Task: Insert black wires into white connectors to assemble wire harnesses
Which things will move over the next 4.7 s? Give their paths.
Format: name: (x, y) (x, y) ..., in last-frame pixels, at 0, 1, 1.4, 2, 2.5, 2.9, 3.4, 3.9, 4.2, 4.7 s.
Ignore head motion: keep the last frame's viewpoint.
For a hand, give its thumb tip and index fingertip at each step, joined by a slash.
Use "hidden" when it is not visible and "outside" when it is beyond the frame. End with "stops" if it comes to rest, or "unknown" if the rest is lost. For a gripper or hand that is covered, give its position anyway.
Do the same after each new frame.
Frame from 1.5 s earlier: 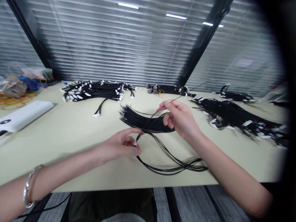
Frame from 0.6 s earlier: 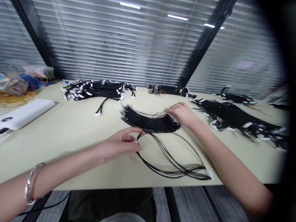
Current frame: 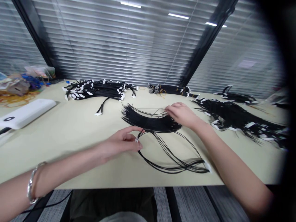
black wire harness with white connectors: (167, 170) (162, 163) stops
thin black wire: (155, 113) (149, 104) (151, 105) (153, 105) (154, 105) (154, 105) (154, 105) (153, 104) (147, 105) (144, 106)
right hand: (170, 112)/(166, 112) (145, 132)/(146, 131) (145, 133)/(146, 134) (145, 135)/(146, 135) (144, 134)/(145, 134) (144, 135)/(144, 135) (144, 135)/(144, 135) (144, 136)/(144, 136) (142, 136)/(142, 136) (139, 138)/(140, 140)

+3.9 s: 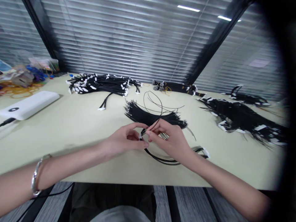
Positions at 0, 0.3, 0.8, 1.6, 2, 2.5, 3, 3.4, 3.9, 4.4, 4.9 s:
thin black wire: (160, 101) (154, 101) (150, 102) (149, 100) (149, 100) (148, 100) (146, 101) (143, 102) (145, 103) stops
thin black wire: hidden hidden hidden hidden (164, 111) (165, 112) (167, 119) (155, 124) (211, 146) (201, 156) (180, 153)
right hand: (148, 133)/(149, 133) (147, 134)/(146, 134) (143, 136)/(144, 138) (185, 106)/(183, 106) (180, 111)/(177, 112) (185, 103)/(180, 103) (155, 130)/(155, 128) (148, 133)/(145, 129) (150, 129)/(149, 131) (152, 129)/(148, 131) (153, 136)/(142, 137)

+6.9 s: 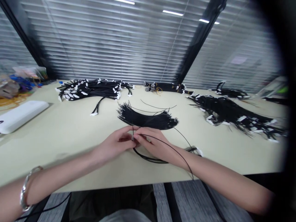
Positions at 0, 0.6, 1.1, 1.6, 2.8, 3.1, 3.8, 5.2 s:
black wire harness with white connectors: (158, 161) (160, 161) (162, 164) (164, 167) (163, 164) stops
thin black wire: (170, 146) (167, 109) (154, 105) hidden hidden hidden hidden hidden
thin black wire: (157, 107) (157, 107) (157, 107) (158, 108) (160, 99) (153, 107) (174, 131) (147, 128)
right hand: (136, 136)/(135, 141) (147, 115)/(146, 117) (166, 100)/(161, 98) (179, 109)/(177, 108) (152, 118)/(152, 119) (141, 135)/(140, 132) (139, 136)/(137, 137) (135, 137)/(134, 139)

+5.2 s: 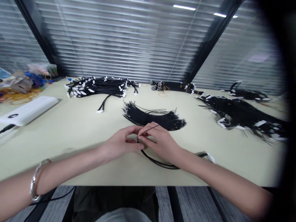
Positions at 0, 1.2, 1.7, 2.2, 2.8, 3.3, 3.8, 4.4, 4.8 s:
black wire harness with white connectors: (167, 166) (173, 170) (173, 170) (173, 169) stops
thin black wire: hidden hidden (154, 105) (180, 92) (164, 102) (156, 106) (145, 109) (158, 109) (189, 140)
right hand: (141, 136)/(139, 138) (177, 111)/(174, 112) (179, 112)/(179, 113) (187, 102)/(188, 104) (153, 127)/(152, 124) (148, 139)/(145, 140) (150, 142)/(146, 141) (148, 142)/(146, 143) (150, 142)/(149, 144)

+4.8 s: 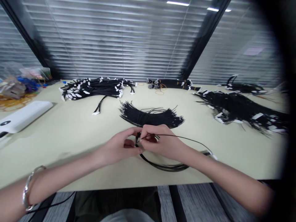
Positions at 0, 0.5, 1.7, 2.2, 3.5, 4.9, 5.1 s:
black wire harness with white connectors: (168, 168) (169, 168) (168, 167) (166, 167) (38, 121) (93, 147) (93, 147)
thin black wire: (185, 138) (180, 144) (177, 142) (182, 108) hidden hidden hidden
pair of thin black wires: hidden hidden hidden hidden hidden (145, 110) (142, 98)
left hand: (144, 150)/(149, 134) (143, 150)/(148, 134) (143, 149)/(147, 133) (143, 143)/(140, 118) (88, 129)/(82, 108) (141, 153)/(138, 141) (143, 153)/(137, 140)
right hand: (147, 143)/(146, 144) (147, 144)/(144, 145) (144, 143)/(142, 147) (157, 113)/(156, 128) (176, 120)/(169, 118) (164, 115)/(161, 118) (154, 116)/(155, 118)

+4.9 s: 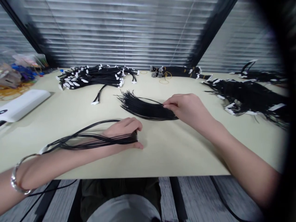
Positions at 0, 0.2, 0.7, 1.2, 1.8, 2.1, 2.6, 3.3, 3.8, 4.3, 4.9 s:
pair of thin black wires: (147, 99) (143, 84) (157, 94) (156, 97) (181, 109) (184, 118) (188, 144) (180, 152) (178, 141) (167, 122) (176, 141)
left hand: (141, 145)/(138, 132) (143, 144)/(138, 131) (143, 144)/(136, 128) (143, 144)/(136, 128) (143, 144)/(137, 128) (144, 144)/(136, 126) (143, 143)/(135, 125) (143, 142)/(135, 124) (143, 143)/(137, 124) stops
right hand: (168, 104)/(164, 108) (157, 105)/(158, 107) (142, 120)/(146, 121) (142, 122)/(146, 123) (140, 124)/(142, 125) (139, 127)/(138, 129) (139, 130)/(138, 132) (145, 132)/(140, 138) (143, 130)/(140, 133) (141, 130)/(141, 130) (142, 138)/(140, 139)

